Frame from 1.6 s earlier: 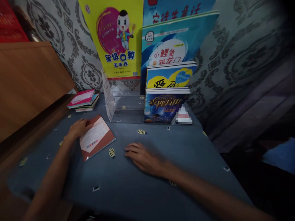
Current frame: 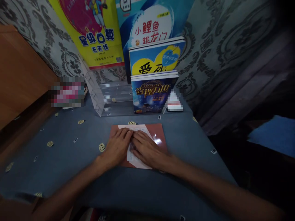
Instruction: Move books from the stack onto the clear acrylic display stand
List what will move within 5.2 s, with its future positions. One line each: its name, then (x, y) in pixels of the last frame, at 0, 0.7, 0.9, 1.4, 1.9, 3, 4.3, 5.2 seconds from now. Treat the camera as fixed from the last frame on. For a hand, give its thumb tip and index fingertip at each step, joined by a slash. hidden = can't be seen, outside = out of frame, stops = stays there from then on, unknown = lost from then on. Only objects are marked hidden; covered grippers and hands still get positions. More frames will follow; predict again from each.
reddish-brown picture puzzle book: (137, 145) (137, 145) (138, 145) (137, 145) (137, 145) (151, 144) (153, 144) (150, 145)
left hand: (126, 139)/(133, 132) (121, 133)/(122, 128) (121, 133)/(122, 129) (121, 133)/(122, 128) (144, 175)/(145, 149) (159, 170)/(159, 152) (138, 134)/(139, 127) (153, 156)/(152, 140)
right hand: (130, 148)/(126, 139) (145, 139)/(145, 125) (150, 135)/(148, 125) (154, 131)/(150, 125) (155, 131)/(150, 125) (167, 128)/(163, 127) (158, 136)/(152, 127) (158, 137)/(153, 130)

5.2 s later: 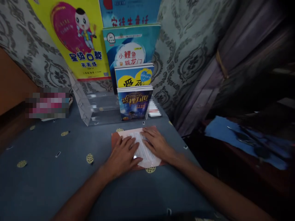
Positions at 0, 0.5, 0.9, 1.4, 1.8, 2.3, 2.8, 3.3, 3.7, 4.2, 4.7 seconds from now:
left hand: (140, 157)/(138, 143) (150, 171)/(146, 152) (155, 167)/(152, 153) (164, 153)/(166, 146) (168, 169)/(174, 162) (160, 171)/(164, 161) (116, 144)/(121, 138) (114, 142)/(120, 138) (120, 146)/(121, 138) (149, 172)/(146, 151) (148, 169)/(146, 155)
right hand: (144, 140)/(139, 134) (152, 131)/(145, 128) (153, 129)/(146, 126) (156, 124)/(150, 122) (154, 128)/(149, 125) (154, 131)/(148, 128) (125, 183)/(117, 183) (118, 167)/(108, 163) (131, 140)/(123, 136) (135, 132)/(128, 130) (141, 127)/(135, 126)

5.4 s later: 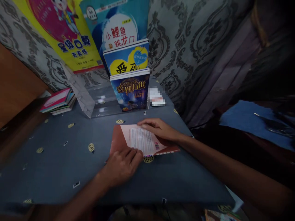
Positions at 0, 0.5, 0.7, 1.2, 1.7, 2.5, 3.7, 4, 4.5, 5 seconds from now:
reddish-brown picture puzzle book: (142, 140) (140, 142) (133, 133) (121, 138) (119, 142) (119, 139) (128, 141) (133, 136) (134, 134) (134, 133)
left hand: (138, 157)/(141, 155) (124, 144)/(125, 155) (114, 134)/(115, 146) (106, 115)/(104, 122) (122, 126)/(123, 126) (141, 141)/(141, 137) (115, 137)/(114, 134) (117, 135)/(119, 132) (117, 128)/(119, 124) (130, 137)/(131, 133)
right hand: (141, 126)/(136, 126) (167, 110)/(158, 125) (170, 110)/(155, 118) (147, 130)/(140, 129) (146, 125)/(149, 128) (144, 119)/(140, 119) (143, 131)/(142, 132) (145, 126)/(142, 126) (146, 126)/(144, 127) (147, 126)/(143, 124)

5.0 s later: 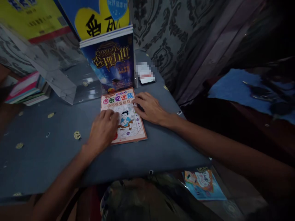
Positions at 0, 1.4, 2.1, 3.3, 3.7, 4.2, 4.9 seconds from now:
reddish-brown picture puzzle book: (122, 115) (119, 123) (120, 119) (123, 117) (123, 117) (105, 130) (99, 129)
left hand: (117, 121)/(118, 116) (131, 143)/(135, 137) (131, 99)/(133, 94) (105, 102)/(109, 97) (105, 102)/(108, 97) (100, 105)/(106, 101) (123, 116)/(127, 108)
right hand: (135, 106)/(131, 105) (140, 137)/(135, 125) (142, 137)/(134, 127) (127, 101)/(128, 91) (128, 103)/(128, 93) (122, 124)/(123, 111) (133, 108)/(124, 104)

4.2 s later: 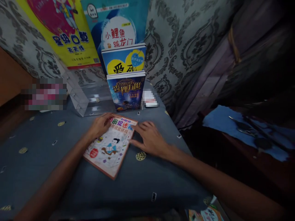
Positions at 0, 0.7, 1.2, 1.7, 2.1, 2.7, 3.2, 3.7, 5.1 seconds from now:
reddish-brown picture puzzle book: (112, 144) (107, 142) (108, 142) (108, 142) (110, 143) (120, 134) (119, 133) (119, 133) (113, 139)
left hand: (110, 120)/(115, 117) (129, 133)/(133, 126) (131, 135)/(132, 130) (132, 134)/(132, 130) (110, 126)/(110, 125) (107, 124)/(109, 125) (110, 126)/(109, 124) (110, 126)/(110, 123) (100, 116)/(108, 119)
right hand: (129, 140)/(130, 128) (139, 127)/(131, 122) (142, 123)/(137, 117) (141, 125)/(134, 119) (138, 129)/(129, 123) (131, 121)/(126, 119) (130, 132)/(126, 124) (135, 168)/(126, 136) (122, 125)/(118, 120)

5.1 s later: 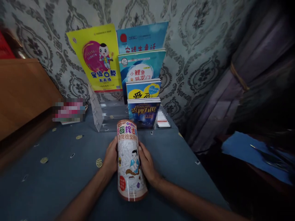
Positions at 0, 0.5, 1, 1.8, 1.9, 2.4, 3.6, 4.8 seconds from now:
reddish-brown picture puzzle book: (130, 158) (128, 159) (125, 157) (122, 156) (121, 155) (110, 147) (95, 75) (99, 83)
left hand: (120, 135)/(124, 137) (118, 136)/(126, 137) (118, 142)/(121, 130) (111, 134)/(114, 130) (109, 134)/(113, 129) (98, 137)/(102, 127) (82, 73)/(77, 66) (91, 84)/(88, 83)
right hand: (139, 144)/(133, 139) (137, 146)/(130, 142) (137, 145)/(130, 143) (136, 150)/(130, 145) (134, 149)/(129, 144) (121, 141)/(118, 137) unknown

